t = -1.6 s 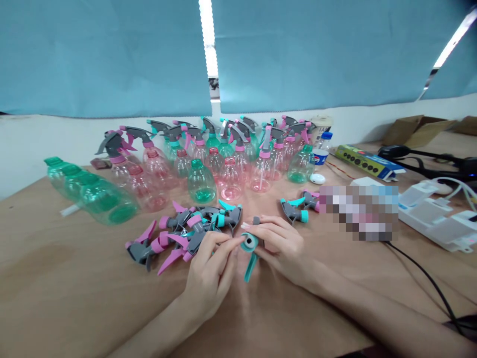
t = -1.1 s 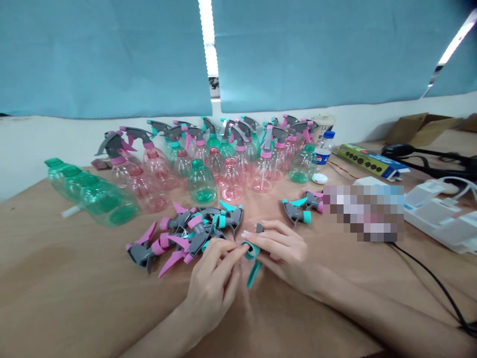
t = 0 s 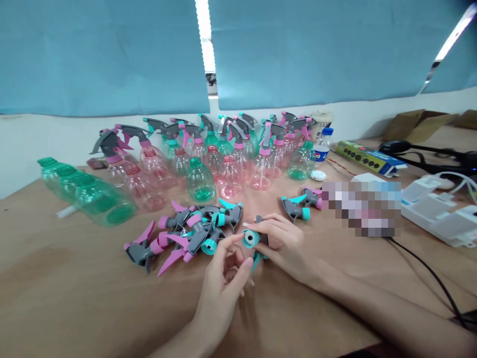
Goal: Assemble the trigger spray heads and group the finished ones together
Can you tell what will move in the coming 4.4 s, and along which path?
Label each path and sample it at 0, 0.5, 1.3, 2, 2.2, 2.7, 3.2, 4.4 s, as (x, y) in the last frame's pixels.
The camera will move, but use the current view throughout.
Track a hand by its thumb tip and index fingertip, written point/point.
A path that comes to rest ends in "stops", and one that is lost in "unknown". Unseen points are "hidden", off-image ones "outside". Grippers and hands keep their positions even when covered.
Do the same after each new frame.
teal and gray trigger spray head: (254, 244) (253, 246) (254, 252) (252, 251) (253, 256) (252, 263) (254, 258) (255, 259)
left hand: (249, 260)/(246, 242) (242, 246)/(245, 243) (241, 249)/(246, 251) (231, 247)/(234, 245) (241, 250)/(246, 246) (240, 251)/(249, 251) (231, 263)/(247, 256) (249, 273)/(252, 259)
right hand: (254, 240)/(246, 230) (253, 244)/(243, 233) (251, 248)/(240, 239) (249, 250)/(245, 235) (246, 255)/(243, 240) (243, 266)/(243, 253) (249, 257)/(248, 243) (249, 257)/(248, 247)

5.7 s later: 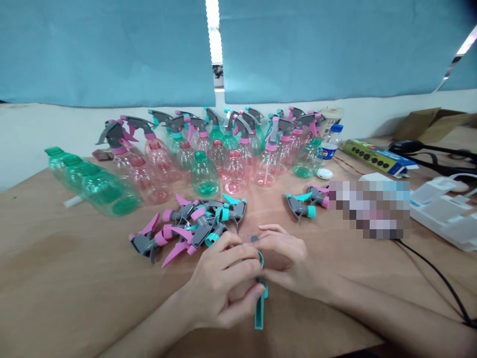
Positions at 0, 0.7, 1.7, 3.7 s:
teal and gray trigger spray head: (260, 273) (258, 261) (260, 248) (221, 232)
left hand: (254, 283)/(266, 278) (251, 272)/(261, 254) (244, 251)/(253, 236) (251, 261)/(257, 265)
right hand: (253, 269)/(250, 254) (254, 258)/(251, 245) (255, 245)/(254, 231) unknown

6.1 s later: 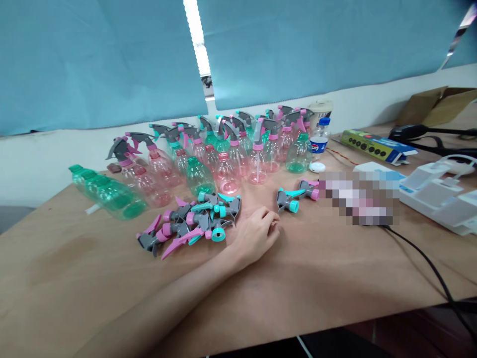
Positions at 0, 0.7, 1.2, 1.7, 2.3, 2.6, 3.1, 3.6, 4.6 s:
teal and gray trigger spray head: (287, 201) (288, 201) (262, 220) (232, 241) (224, 238) (232, 244) (239, 239) stops
left hand: (276, 226)/(279, 225) (298, 221)/(302, 203) (273, 235)/(277, 222) (240, 253)/(238, 239) (233, 248)/(223, 233) (233, 253)/(227, 241) (229, 249)/(235, 241) (232, 250)/(239, 238) (227, 242)/(236, 243)

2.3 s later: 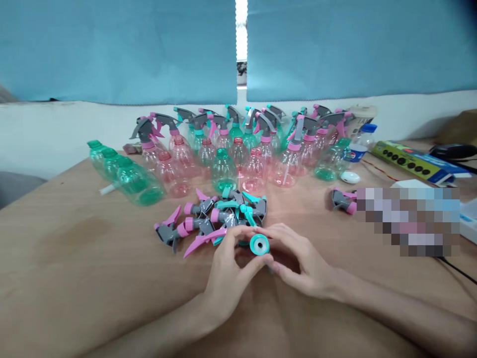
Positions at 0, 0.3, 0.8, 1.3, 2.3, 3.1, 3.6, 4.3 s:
teal and gray trigger spray head: (259, 242) (268, 249) (274, 244) (273, 241) (275, 246) (276, 246) (276, 248) (280, 235)
left hand: (268, 255)/(257, 235) (270, 261)/(263, 246) (264, 255)/(270, 246) (265, 255)/(273, 243) (262, 247)/(271, 249) (261, 248)/(265, 251) (266, 250)/(267, 251) (253, 244)/(259, 244)
right hand: (272, 263)/(256, 235) (267, 263)/(257, 235) (272, 253)/(264, 234) (272, 251)/(262, 233) (268, 255)/(260, 232) (268, 254)/(259, 235) (267, 257)/(260, 241) (274, 244)/(269, 224)

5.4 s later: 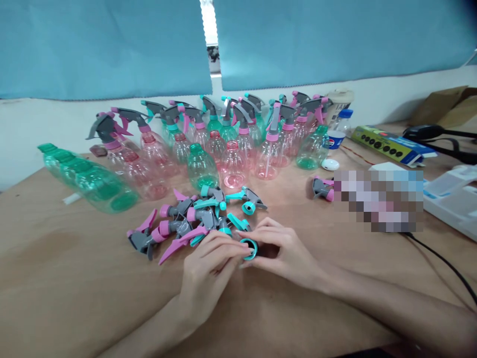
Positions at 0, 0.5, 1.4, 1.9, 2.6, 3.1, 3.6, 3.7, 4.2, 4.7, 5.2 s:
teal and gray trigger spray head: (252, 248) (252, 247) (252, 247) (251, 244) (252, 249) (249, 245) (233, 233) (223, 229) (200, 204) (209, 203) (209, 203)
left hand: (242, 249)/(253, 256) (241, 248)/(245, 248) (243, 250)/(248, 255) (239, 250)/(246, 251) (240, 254)/(250, 253) (253, 260)/(247, 245) (239, 245)/(230, 235) (230, 237)/(217, 224) (205, 213)/(204, 194) (230, 233)/(236, 220) (287, 201)/(287, 201)
right hand: (244, 264)/(236, 234) (246, 263)/(237, 233) (247, 259)/(242, 216) (247, 254)/(244, 215) (248, 263)/(244, 218) (248, 260)/(242, 233) (258, 232)/(253, 233) (259, 231)/(254, 235) (255, 242)/(255, 246) (254, 245)/(262, 244) (255, 247)/(264, 248)

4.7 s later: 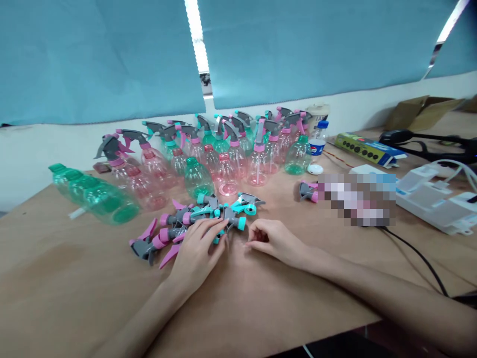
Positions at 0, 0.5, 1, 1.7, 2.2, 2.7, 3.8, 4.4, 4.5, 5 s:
pink and gray trigger spray head: (308, 192) (308, 192) (314, 190) (257, 205) (247, 255) (250, 242) stops
left hand: (224, 236)/(230, 224) (272, 204)/(274, 204) (314, 198)/(322, 196) (255, 209)/(251, 193) (241, 240)/(246, 249) (252, 250)/(251, 236) (242, 247)/(250, 242) stops
right hand: (247, 246)/(254, 244) (248, 248)/(256, 248) (243, 241)/(243, 245) (249, 232)/(249, 238) (257, 216)/(257, 225) (251, 238)/(251, 226) (248, 254)/(242, 239) (244, 252)/(238, 240) stops

